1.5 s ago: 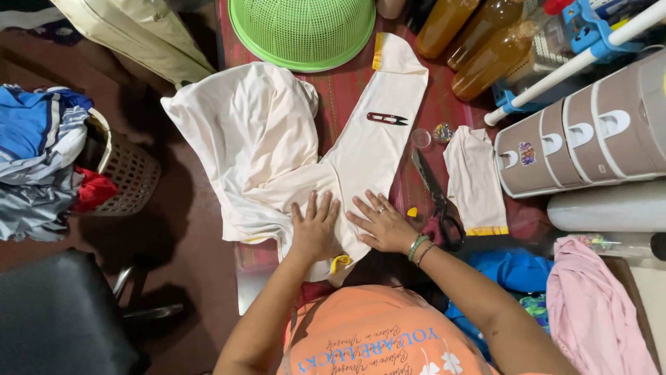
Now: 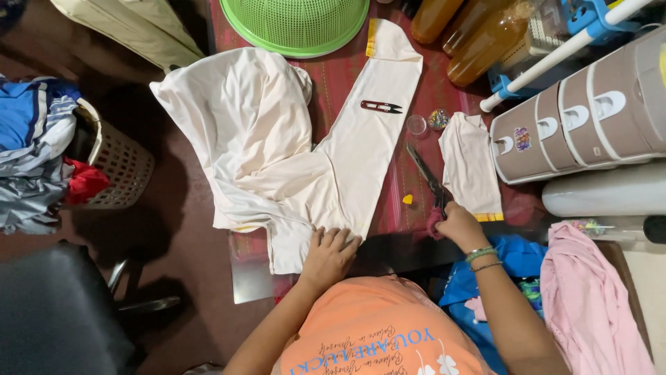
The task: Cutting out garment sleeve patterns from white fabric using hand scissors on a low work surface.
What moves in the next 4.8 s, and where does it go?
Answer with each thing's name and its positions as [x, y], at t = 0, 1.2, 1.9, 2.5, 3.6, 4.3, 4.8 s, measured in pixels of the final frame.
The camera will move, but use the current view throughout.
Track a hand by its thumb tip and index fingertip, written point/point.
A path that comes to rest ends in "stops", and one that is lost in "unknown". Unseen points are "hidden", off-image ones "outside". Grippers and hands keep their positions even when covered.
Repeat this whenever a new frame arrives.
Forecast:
large scissors with red handles: [434, 192] [409, 257] [406, 255] [405, 256] [398, 262] [387, 261] [383, 260]
right hand: [435, 225]/[444, 216] [420, 288]/[434, 276] [411, 287]/[426, 272] [411, 287]/[428, 275] [403, 287]/[416, 283] [388, 289]/[403, 285] [388, 294]/[403, 287]

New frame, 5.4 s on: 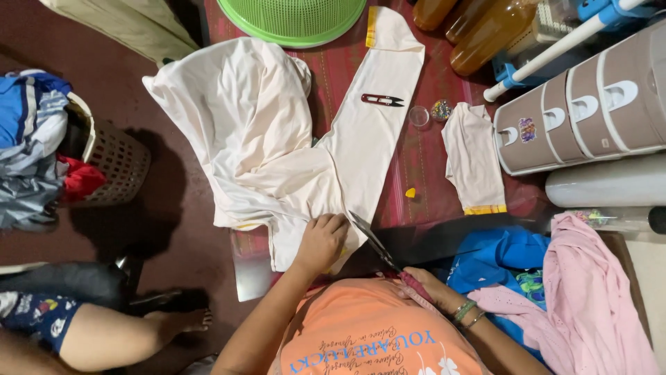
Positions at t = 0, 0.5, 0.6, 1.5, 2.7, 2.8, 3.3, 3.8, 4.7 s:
large scissors with red handles: [388, 259] [375, 261] [372, 260] [366, 258] [385, 272] [384, 271] [374, 265] [371, 266] [361, 250]
left hand: [344, 233]/[348, 223] [339, 247]/[348, 229] [338, 248]/[348, 229] [336, 230]/[341, 224] [343, 223]/[336, 212] [344, 225]/[337, 213] [344, 224]/[337, 212] [346, 227]/[340, 215] [349, 230]/[345, 220]
right hand: [393, 291]/[404, 285] [373, 290]/[388, 287] [373, 281]/[385, 286] [363, 287]/[378, 288] [386, 304]/[401, 302] [382, 304]/[396, 299] [365, 291]/[379, 290] [366, 291]/[383, 294] [360, 271]/[368, 284]

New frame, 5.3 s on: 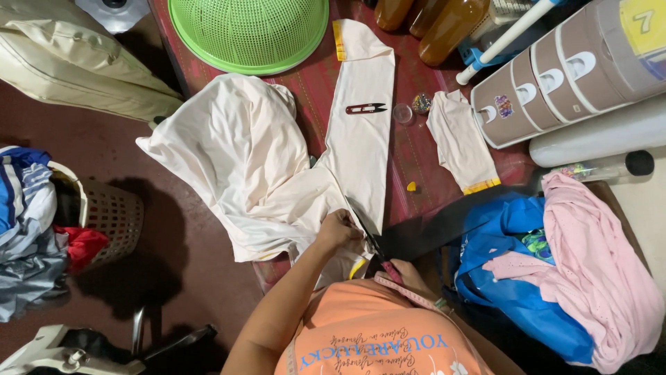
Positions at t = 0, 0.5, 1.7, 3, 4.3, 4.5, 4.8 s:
large scissors with red handles: [376, 247] [372, 241] [364, 225] [358, 205] [371, 202] [396, 232] [417, 250]
left hand: [363, 236]/[357, 226] [361, 235]/[356, 226] [359, 222]/[357, 224] [361, 224]/[360, 227] [346, 219]/[347, 218] [344, 225]/[340, 222] [347, 225]/[352, 212]
right hand: [377, 272]/[387, 275] [365, 260]/[378, 267] [359, 241]/[370, 246] [359, 223]/[370, 228] [372, 229]/[390, 225] [403, 260]/[418, 256] [421, 275]/[433, 275]

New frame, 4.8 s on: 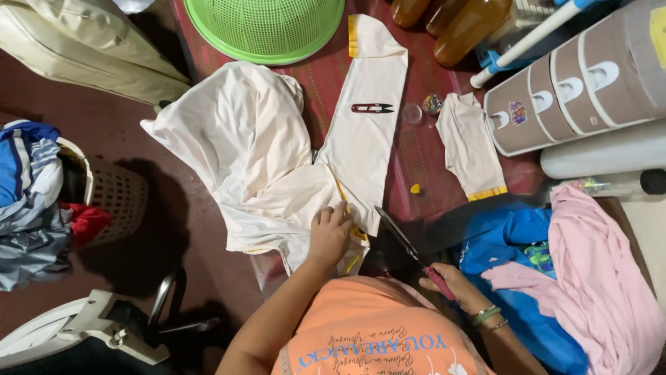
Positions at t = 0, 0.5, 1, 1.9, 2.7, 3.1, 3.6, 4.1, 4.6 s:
large scissors with red handles: [415, 256] [408, 276] [387, 266] [385, 266] [385, 272] [379, 271] [378, 273] [374, 271] [366, 266]
left hand: [345, 226]/[352, 214] [352, 247]/[351, 234] [350, 249]/[355, 233] [350, 251]/[351, 236] [347, 252]/[348, 239] [347, 256]/[351, 239] stops
right hand: [417, 283]/[430, 283] [417, 301]/[424, 301] [390, 284]/[402, 291] [386, 290]/[408, 296] [381, 299]/[405, 302] [375, 300]/[391, 297] [376, 301]/[395, 303] [373, 302]/[392, 306] [367, 297]/[379, 299]

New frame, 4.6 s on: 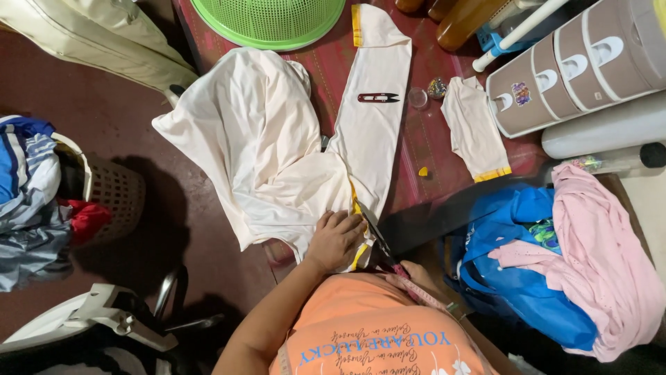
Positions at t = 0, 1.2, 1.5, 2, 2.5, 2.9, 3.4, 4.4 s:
left hand: [362, 240]/[367, 223] [364, 225]/[362, 223] [365, 228]/[364, 225] stops
right hand: [386, 276]/[397, 279] [386, 278]/[395, 280] [379, 277]/[397, 277] [382, 276]/[399, 282] [380, 276]/[397, 281] [373, 261]/[387, 268] [377, 266]/[392, 269] [375, 272]/[389, 272]

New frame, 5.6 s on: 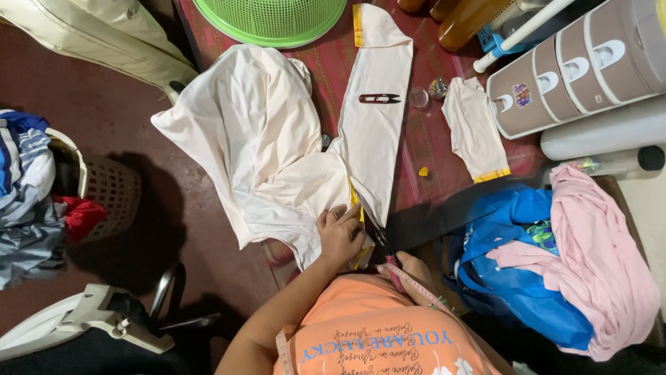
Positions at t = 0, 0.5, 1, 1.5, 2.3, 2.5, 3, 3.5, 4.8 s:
large scissors with red handles: [381, 239] [391, 238] [383, 239] [374, 236] [376, 239] [377, 235] [373, 225] [374, 225] [390, 229]
left hand: [363, 231]/[360, 230] [362, 228]/[357, 223] [356, 210]/[352, 194] [356, 213]/[352, 194] [355, 214]/[358, 197] [351, 202]/[354, 191] [352, 200]/[349, 178] [355, 204]/[351, 183] [346, 166]/[344, 155]
right hand: [381, 267]/[393, 273] [402, 261]/[401, 255] [376, 270]/[398, 266] [365, 258]/[380, 259] [366, 258]/[384, 265] [369, 259]/[385, 264] [363, 245]/[377, 252] [365, 245]/[381, 252] [389, 253]/[399, 253]

